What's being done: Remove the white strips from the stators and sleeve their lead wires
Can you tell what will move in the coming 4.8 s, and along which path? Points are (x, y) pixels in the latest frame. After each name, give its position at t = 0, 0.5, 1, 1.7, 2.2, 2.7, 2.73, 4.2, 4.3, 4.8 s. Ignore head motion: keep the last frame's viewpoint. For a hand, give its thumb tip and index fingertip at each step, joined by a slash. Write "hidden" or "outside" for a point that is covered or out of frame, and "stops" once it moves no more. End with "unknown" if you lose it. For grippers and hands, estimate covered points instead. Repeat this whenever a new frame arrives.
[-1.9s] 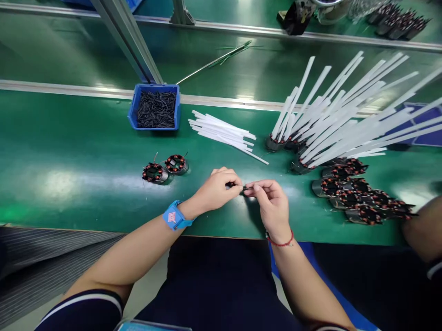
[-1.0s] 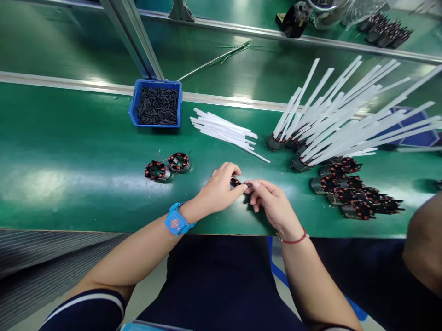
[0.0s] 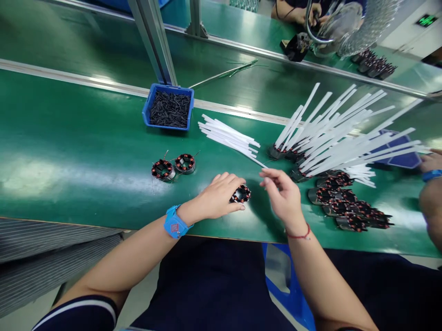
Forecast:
stator with copper windings: (185, 164) (185, 164) (196, 165) (212, 166) (210, 167) (210, 167) (210, 167) (211, 177) stops
left hand: (245, 208)/(248, 185) (143, 180)/(143, 174) (195, 163)/(196, 159) (216, 164)/(219, 168) (216, 165)/(218, 170) (216, 165)/(218, 170) (216, 165)/(218, 170) (218, 180)/(213, 165) (218, 187)/(211, 168) (220, 180)/(217, 164)
right hand: (266, 180)/(259, 172) (180, 122)/(179, 125) (171, 112)/(173, 115) (219, 139)/(221, 143) (225, 155)/(227, 158) (226, 156)/(227, 159) (226, 156)/(227, 159) (216, 166)/(223, 171) (215, 167)/(223, 171) (233, 172)/(218, 169)

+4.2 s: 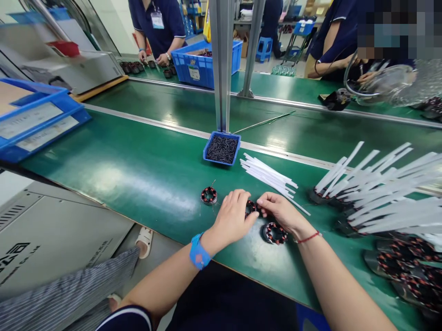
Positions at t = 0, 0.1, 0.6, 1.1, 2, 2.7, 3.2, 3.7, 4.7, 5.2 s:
stator with copper windings: (250, 209) (250, 208) (254, 207) (263, 216) (256, 216) stops
stator with copper windings: (209, 196) (209, 196) (209, 196) (209, 196) (209, 196) (220, 191) (225, 196) (225, 196) (225, 201) (234, 218)
left hand: (256, 212)/(253, 198) (255, 219)/(251, 199) (261, 214)/(258, 198) (268, 227)/(270, 203) (261, 228)/(261, 208) (225, 190)/(226, 195) (230, 193)/(231, 198) (230, 192)/(231, 197) (228, 209)/(222, 195) (239, 229)/(239, 209)
right hand: (257, 200)/(261, 205) (255, 200)/(261, 205) (274, 209)/(260, 203) (279, 216)/(279, 216) (240, 157)/(236, 157) (230, 156)/(229, 159) (233, 186)/(239, 187) (232, 190)/(236, 191) (228, 192)/(231, 194) (252, 205)/(246, 200)

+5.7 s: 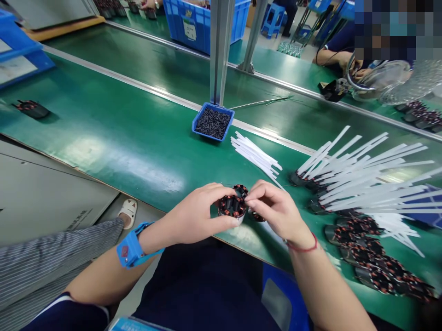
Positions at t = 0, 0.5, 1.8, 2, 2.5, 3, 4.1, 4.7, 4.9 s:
stator with copper windings: (257, 214) hidden (264, 214) (249, 226) (231, 225) (231, 229) (234, 223) (229, 222) (229, 225)
stator with copper windings: (231, 208) (264, 217) (208, 180) stops
white strip: hidden hidden (289, 223) (280, 243) (250, 238) (256, 263) (244, 235) (258, 246) (257, 248)
white strip: hidden hidden hidden hidden hidden hidden hidden (243, 159) (251, 170)
left hand: (237, 220)/(241, 201) (270, 234)/(273, 210) (264, 225)/(264, 223) (250, 232)/(247, 231) (231, 227)/(233, 226) (221, 228)/(230, 228) (232, 232)/(229, 230) (224, 229)/(222, 232) (223, 232)/(224, 230)
right hand: (245, 204)/(244, 206) (285, 222)/(276, 222) (292, 226)/(286, 222) (284, 248)/(277, 244) (258, 240)/(248, 236) (242, 227)/(239, 243) (247, 238)/(238, 233) (253, 160)/(252, 161) (258, 178)/(254, 176)

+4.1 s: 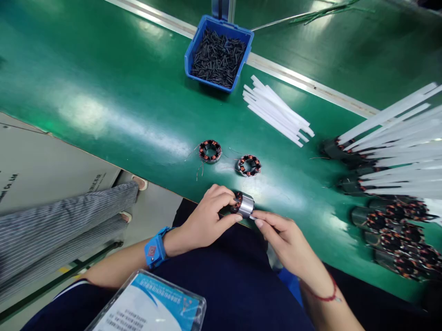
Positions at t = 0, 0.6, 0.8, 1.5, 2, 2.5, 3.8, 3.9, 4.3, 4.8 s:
stator with copper windings: (242, 204) (237, 203) (236, 206) (234, 210) (233, 213) (236, 203) (237, 202) stops
white strip: (254, 218) (271, 233) (269, 234) hidden hidden hidden (273, 226) (268, 223) hidden hidden
white strip: hidden (259, 120) (270, 137) (248, 217) (252, 221) (253, 217) (275, 218) hidden hidden hidden
white strip: hidden hidden (270, 120) (270, 120) (270, 120) (270, 120) (285, 201) (280, 215) (259, 214) (258, 213)
left hand: (239, 214)/(236, 212) (230, 211)/(227, 214) (229, 214)/(230, 211) (225, 219)/(230, 209) (221, 214)/(228, 218) (232, 214)/(231, 209) (231, 211)/(232, 202) (231, 210)/(232, 200) (232, 212)/(235, 200) (229, 204)/(232, 207)
right hand: (258, 223)/(247, 214) (273, 122)/(271, 124) (280, 149)/(273, 145) (246, 220)/(239, 224) (238, 223)/(234, 221) (242, 216)/(241, 218) (293, 206)/(278, 201) (290, 219)/(277, 215) (254, 215)/(245, 211) (247, 211)/(241, 207)

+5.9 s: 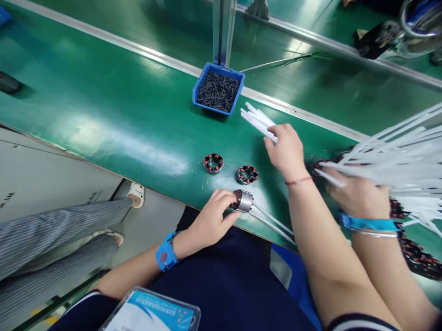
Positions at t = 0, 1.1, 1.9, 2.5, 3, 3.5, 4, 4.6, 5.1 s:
stator with copper windings: (242, 200) (240, 206) (241, 205) (241, 203) (236, 207) (237, 207) (237, 210) (235, 207) (233, 203)
white strip: (265, 131) (252, 216) (257, 217) (252, 216) (273, 228) hidden hidden hidden hidden
white strip: hidden (275, 140) (275, 140) (275, 140) (263, 132) (265, 219) (250, 213) (252, 219) (249, 217)
left hand: (237, 212)/(240, 207) (233, 214)/(234, 207) (229, 210)/(236, 213) (234, 211)/(236, 211) (228, 219)/(232, 215) (229, 214)/(230, 214) (224, 213)/(234, 213) (225, 214)/(230, 217) (226, 214)/(228, 212)
right hand: (268, 139)/(268, 132) (252, 217)/(244, 215) (246, 217)/(244, 215) (254, 220)/(244, 215) (271, 136)/(269, 135) (278, 223)/(268, 219) (248, 214)/(246, 218) (241, 218)/(240, 219) (239, 216)/(237, 216)

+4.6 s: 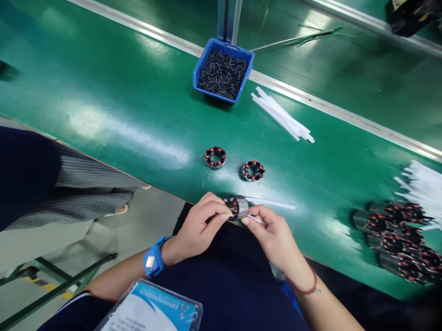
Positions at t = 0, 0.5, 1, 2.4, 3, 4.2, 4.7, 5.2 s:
stator with copper windings: (238, 207) (235, 202) (235, 202) (235, 203) (234, 204) (235, 207) (251, 202) (344, 158)
white strip: (256, 219) (252, 216) (250, 218) (273, 219) hidden hidden hidden hidden
white strip: hidden hidden hidden (270, 131) (252, 212) (248, 219) hidden hidden
left hand: (226, 214)/(232, 217) (227, 214)/(230, 211) (232, 213)/(231, 205) (227, 213)/(234, 208) (228, 214)/(228, 203) (231, 216)/(229, 214) (248, 197)/(252, 203) (253, 187)/(257, 177)
right hand: (244, 218)/(243, 219) (242, 216)/(239, 215) (240, 216)/(240, 216) (282, 141)/(278, 139) (259, 214)/(250, 212) (247, 217)/(234, 211) (278, 229)/(294, 196) (331, 159)/(354, 149)

